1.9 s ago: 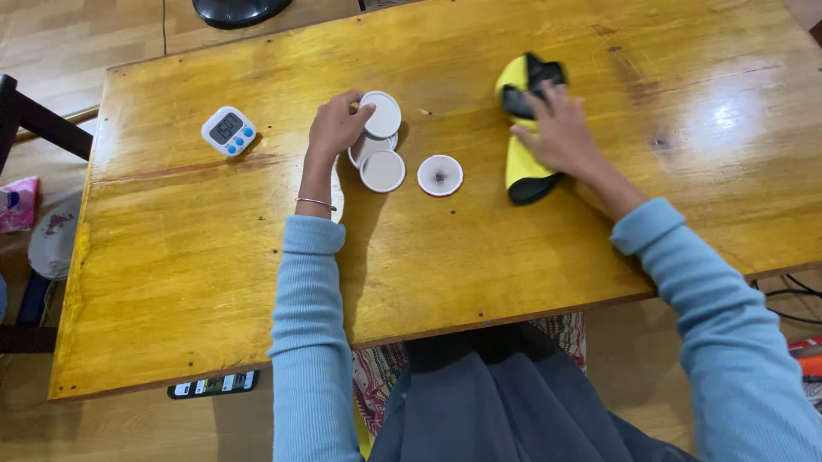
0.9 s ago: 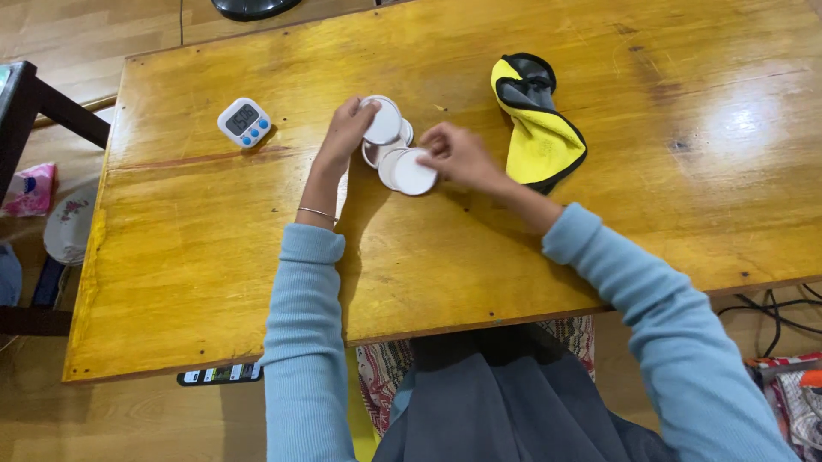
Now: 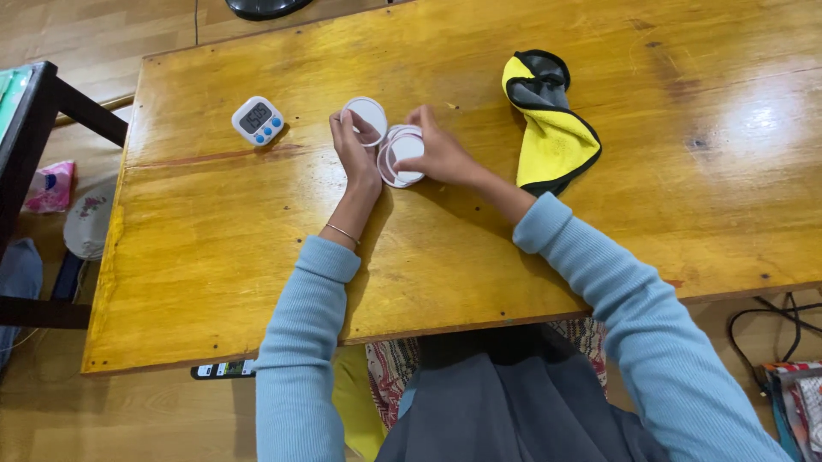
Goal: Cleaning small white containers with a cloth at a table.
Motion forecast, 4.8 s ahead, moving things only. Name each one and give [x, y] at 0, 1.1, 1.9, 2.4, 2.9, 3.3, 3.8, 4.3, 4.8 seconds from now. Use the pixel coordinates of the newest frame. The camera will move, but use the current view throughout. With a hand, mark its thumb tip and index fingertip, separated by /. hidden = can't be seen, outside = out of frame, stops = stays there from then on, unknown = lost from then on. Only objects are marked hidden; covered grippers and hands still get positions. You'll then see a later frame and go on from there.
yellow and grey cloth: [550, 124] [546, 127] [488, 185] [485, 195] [478, 199] [476, 200] [481, 190] [479, 177] [502, 182]
round white mirror with patterned back: [363, 121] [353, 115] [449, 158] hidden hidden hidden hidden hidden [465, 161]
round white-rimmed mirror: [407, 153] [369, 151] stops
left hand: [341, 111]/[349, 115] [350, 107]/[343, 98] [426, 135]/[458, 137] [426, 133]/[463, 140] [420, 136]/[461, 141] [423, 135]/[462, 140] [420, 132]/[461, 134] [417, 130]/[459, 128] [436, 137]/[471, 134]
right hand: [394, 168]/[411, 123] [464, 121]/[477, 72] [475, 185]/[467, 145] [457, 214]/[450, 156] [459, 211]/[447, 158] [462, 213]/[446, 162] [475, 193]/[455, 147] [489, 181]/[454, 136] [476, 168]/[490, 123]

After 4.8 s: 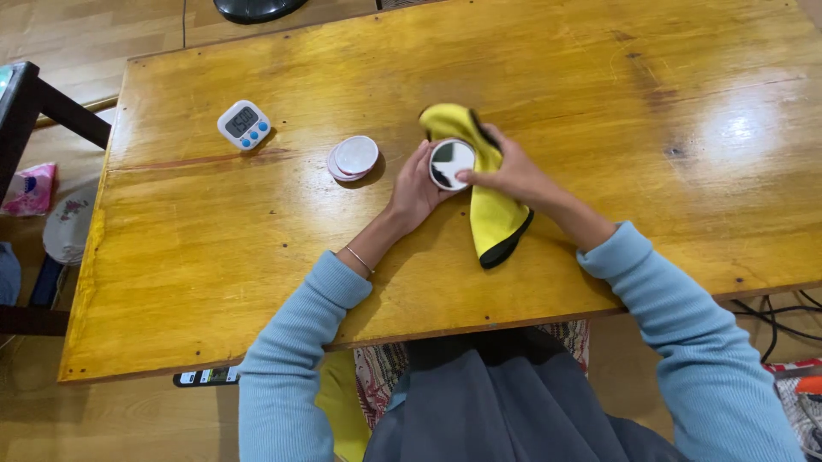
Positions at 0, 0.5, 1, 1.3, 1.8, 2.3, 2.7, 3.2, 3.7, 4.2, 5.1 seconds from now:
yellow and grey cloth: [488, 186] [490, 173] [464, 188] [470, 178] [464, 190] [473, 169] [473, 172] [488, 171] [499, 154] [460, 189] [452, 180]
round white mirror with patterned back: [452, 166] [454, 162] hidden hidden hidden hidden hidden [473, 146] hidden hidden hidden
left hand: [423, 141]/[458, 139] [422, 139]/[460, 140] [394, 133]/[441, 135] [395, 134]/[446, 136] [396, 132]/[444, 129] [392, 133]/[444, 130] [392, 132]/[449, 135] [448, 152]/[455, 154] [439, 144]/[461, 145] [418, 133]/[465, 146] [404, 134]/[442, 126]
right hand: [462, 172]/[476, 128] [478, 138]/[481, 122] [444, 209]/[429, 160] [460, 203]/[434, 152] [465, 202]/[427, 158] [465, 194]/[441, 135] [462, 181]/[448, 135] [482, 130]/[484, 132] [497, 133]/[513, 111] [457, 204]/[442, 176] [481, 193]/[439, 161]

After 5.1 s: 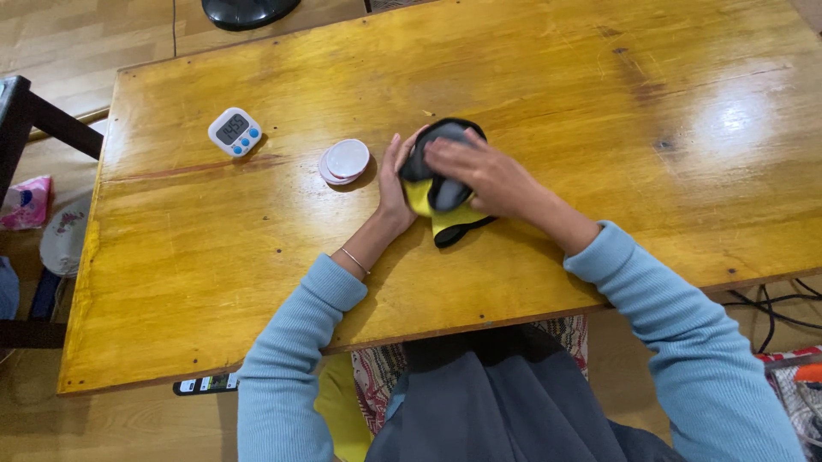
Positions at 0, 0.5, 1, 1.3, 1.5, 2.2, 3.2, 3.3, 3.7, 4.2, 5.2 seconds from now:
yellow and grey cloth: [444, 180] [450, 177] [451, 186] [449, 175] [448, 158] [475, 185] [450, 164] [453, 162] [481, 162] [482, 170] [438, 177]
round white mirror with patterned back: hidden hidden hidden [428, 137] [435, 142] [458, 158] [451, 145] [451, 144] [448, 138] [455, 130] [427, 136]
left hand: [394, 135]/[432, 126] [396, 138]/[431, 125] [401, 139]/[431, 128] [379, 130]/[421, 113] [375, 123]/[425, 102] [441, 158]/[434, 148] [419, 150]/[422, 130] [419, 148]/[423, 129] [426, 147]/[434, 137] [420, 141]/[441, 139] [403, 134]/[433, 135]
right hand: [474, 191]/[431, 161] [478, 188]/[432, 150] [468, 208]/[431, 171] [470, 199]/[427, 163] [463, 171]/[431, 141] [474, 151]/[476, 128] [480, 172]/[436, 128] [482, 175]/[439, 128] [484, 136]/[479, 117] [476, 148]/[481, 133] [457, 204]/[424, 169]

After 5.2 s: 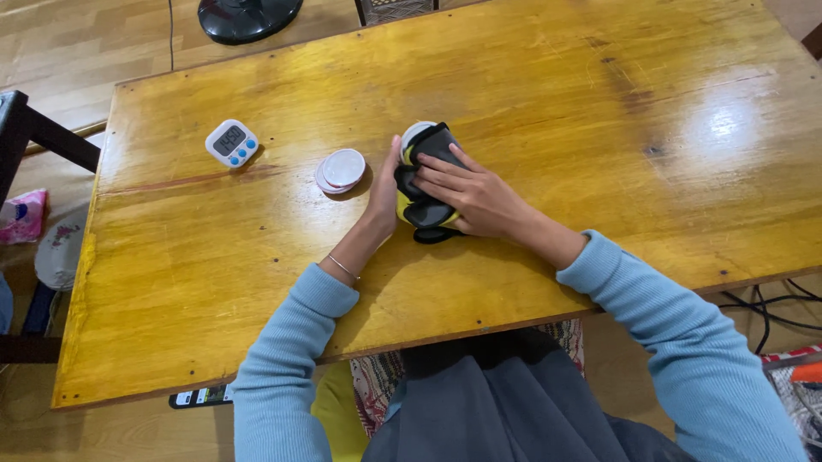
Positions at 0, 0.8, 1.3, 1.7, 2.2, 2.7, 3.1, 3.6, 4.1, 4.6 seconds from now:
yellow and grey cloth: [432, 184] [432, 183] [434, 183] [435, 183] [486, 188] [486, 190] [494, 194] [494, 198] stops
round white mirror with patterned back: [421, 144] [423, 141] [423, 142] [423, 140] [414, 143] [445, 171] [444, 169] [447, 174] [440, 172] [457, 191]
left hand: [397, 142]/[427, 143] [386, 139]/[428, 134] [381, 140]/[426, 137] [383, 140]/[426, 138] [397, 141]/[417, 135] [434, 159]/[452, 159] [433, 158]/[449, 159] [436, 161]/[451, 156] [428, 155]/[446, 152] [445, 168]/[463, 169]
right hand: [451, 210]/[418, 176] [457, 207]/[420, 172] [451, 202]/[417, 169] [459, 204]/[419, 170] [485, 168]/[473, 144] [471, 154]/[470, 145] [467, 162]/[468, 154] [467, 159]/[467, 152] [461, 164]/[464, 158] [462, 164]/[464, 159]

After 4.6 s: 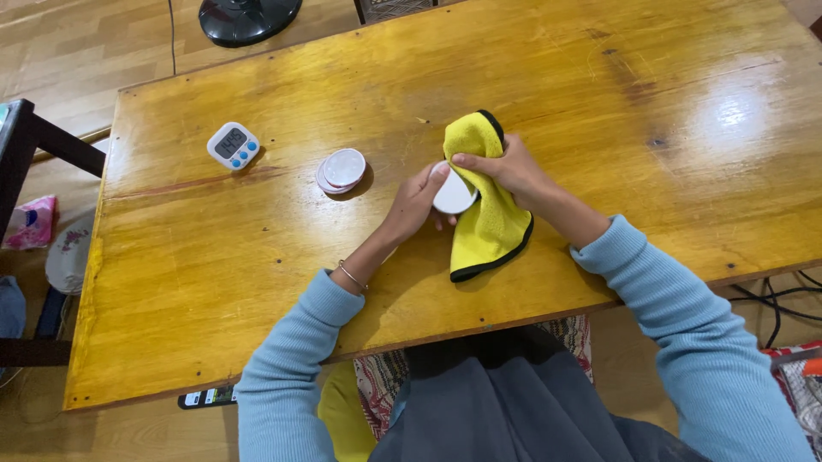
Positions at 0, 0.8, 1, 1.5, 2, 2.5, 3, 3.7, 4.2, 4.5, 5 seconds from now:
yellow and grey cloth: [488, 198] [484, 195] [476, 207] [478, 193] [485, 171] [484, 180] [457, 175] [448, 186] [458, 170] stops
round white mirror with patterned back: [452, 187] [448, 180] [431, 176] [449, 158] [472, 137] [462, 162] [435, 150] [431, 146] stops
left hand: [439, 165]/[457, 165] [425, 157]/[454, 165] [408, 149]/[437, 155] [425, 159]/[440, 152] [377, 136]/[381, 124] [431, 154]/[462, 160] [387, 136]/[444, 139] [367, 136]/[433, 135] [364, 134]/[434, 131] [371, 136]/[447, 139] [363, 142]/[431, 138]
right hand: [456, 160]/[458, 155] [453, 161]/[457, 154] [445, 184]/[444, 164] [451, 169]/[455, 140] [479, 128]/[483, 126] [470, 134]/[477, 135] [431, 188]/[438, 145] [428, 201]/[428, 166] [432, 186]/[444, 144] [431, 190]/[442, 153] [429, 194]/[439, 157]

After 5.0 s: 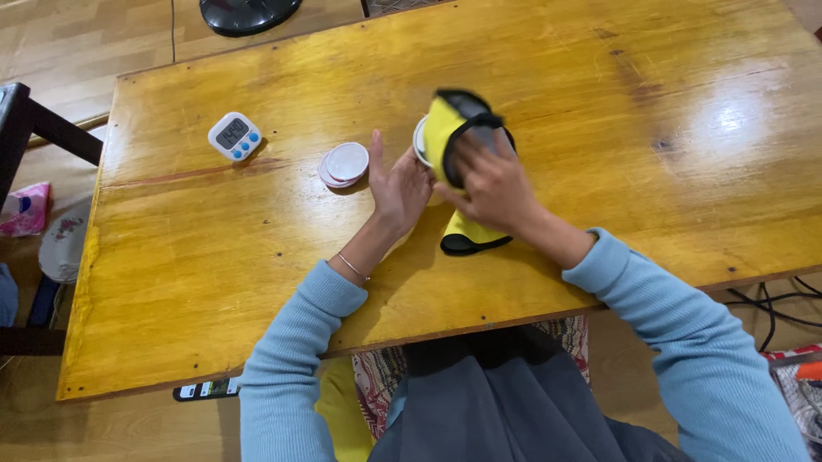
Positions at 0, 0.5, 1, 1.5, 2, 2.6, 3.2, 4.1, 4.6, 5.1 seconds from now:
yellow and grey cloth: [466, 169] [454, 175] [469, 168] [462, 180] [477, 186] [456, 172] [481, 174] [479, 174] [477, 179] [458, 164]
round white mirror with patterned back: [435, 141] [435, 144] [434, 147] hidden hidden hidden [450, 143] [449, 137] [458, 149] hidden
left hand: [371, 137]/[439, 135] [372, 140]/[437, 135] [375, 140]/[438, 135] [381, 140]/[433, 134] [391, 137]/[443, 136] [418, 144]/[424, 133] [435, 152]/[438, 137] [432, 149]/[436, 139] [442, 159]/[452, 150] [426, 150]/[434, 140]
right hand: [436, 193]/[447, 155] [435, 204]/[438, 168] [445, 175]/[453, 144] [447, 205]/[435, 168] [459, 157]/[464, 136] [444, 176]/[432, 137] [482, 130]/[478, 120] [477, 137]/[477, 125] [469, 145]/[471, 135] [457, 170]/[449, 133]

